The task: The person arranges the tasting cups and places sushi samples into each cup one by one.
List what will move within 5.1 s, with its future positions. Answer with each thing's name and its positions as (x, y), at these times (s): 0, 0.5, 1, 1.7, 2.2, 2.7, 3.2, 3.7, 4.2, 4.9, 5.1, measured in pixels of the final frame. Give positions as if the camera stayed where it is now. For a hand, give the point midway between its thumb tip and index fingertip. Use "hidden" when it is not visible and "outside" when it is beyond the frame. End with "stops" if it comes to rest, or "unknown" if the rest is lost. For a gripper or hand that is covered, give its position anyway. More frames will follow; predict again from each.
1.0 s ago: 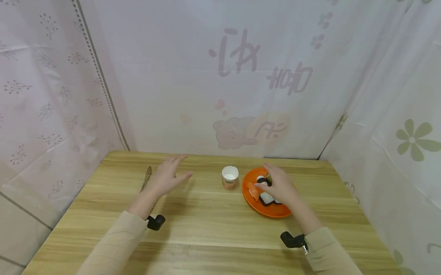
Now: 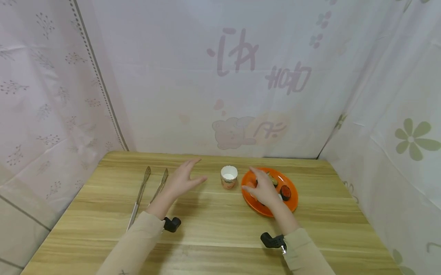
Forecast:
left hand: (212, 167) (217, 168) (224, 169) (230, 171) (236, 173) (235, 172) (233, 175) (231, 176) (229, 178) (226, 182) (226, 183)
right hand: (253, 176) (247, 177) (242, 177) (236, 177) (237, 177) (236, 176) (234, 175) (233, 175) (231, 177) (230, 180) (230, 183)

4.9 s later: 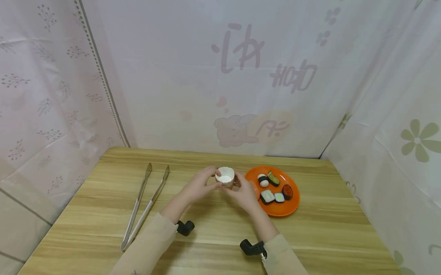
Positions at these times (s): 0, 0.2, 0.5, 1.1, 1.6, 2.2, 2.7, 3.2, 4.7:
stack of paper tasting cups: (226, 178) (225, 179) (225, 182) (224, 187) (224, 190) stops
white patterned paper cup: hidden hidden hidden hidden (223, 185) (224, 184) (223, 181) (217, 174) (200, 172)
left hand: (229, 181) (228, 182) (227, 186) (226, 192) (225, 195) (227, 193) (227, 188) (222, 182) (208, 178)
right hand: (232, 179) (232, 181) (232, 183) (233, 188) (231, 191) stops

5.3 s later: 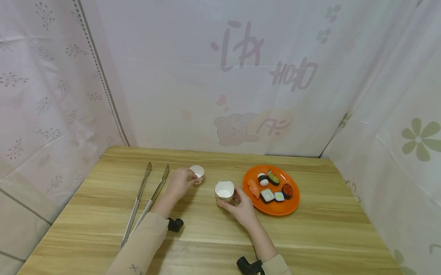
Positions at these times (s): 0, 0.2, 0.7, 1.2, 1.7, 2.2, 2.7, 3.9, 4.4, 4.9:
left hand: (206, 180) (205, 181) (205, 180) (205, 179) (206, 178) (211, 176) (220, 179) (231, 199) (233, 201) (231, 203)

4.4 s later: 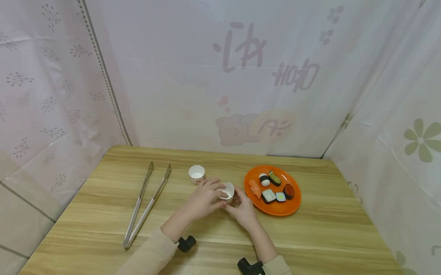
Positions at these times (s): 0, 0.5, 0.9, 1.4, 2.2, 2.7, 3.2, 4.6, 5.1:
peach paper cup: hidden hidden hidden hidden (228, 190) (228, 189) (227, 188) (222, 178) (221, 175)
left hand: (234, 201) (233, 202) (232, 203) (232, 203) (232, 202) (231, 200) (230, 197) (227, 185) (226, 181)

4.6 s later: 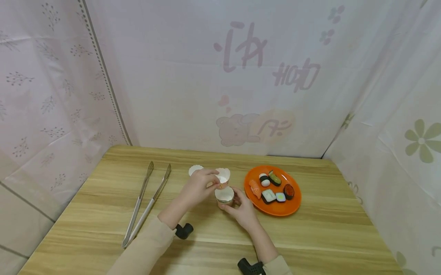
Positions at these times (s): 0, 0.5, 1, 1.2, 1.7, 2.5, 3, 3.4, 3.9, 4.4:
peach paper cup: (223, 178) (221, 175) (222, 173) (222, 170) (219, 169) (219, 170) (219, 171) stops
left hand: (227, 185) (226, 181) (227, 180) (227, 179) (225, 177) (224, 178) stops

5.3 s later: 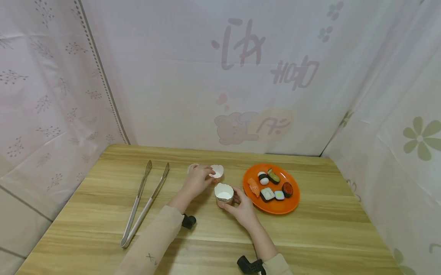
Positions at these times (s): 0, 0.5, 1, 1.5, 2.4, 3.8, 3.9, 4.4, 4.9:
left hand: (222, 177) (224, 176) (227, 181) (228, 185) (229, 197) (225, 203) stops

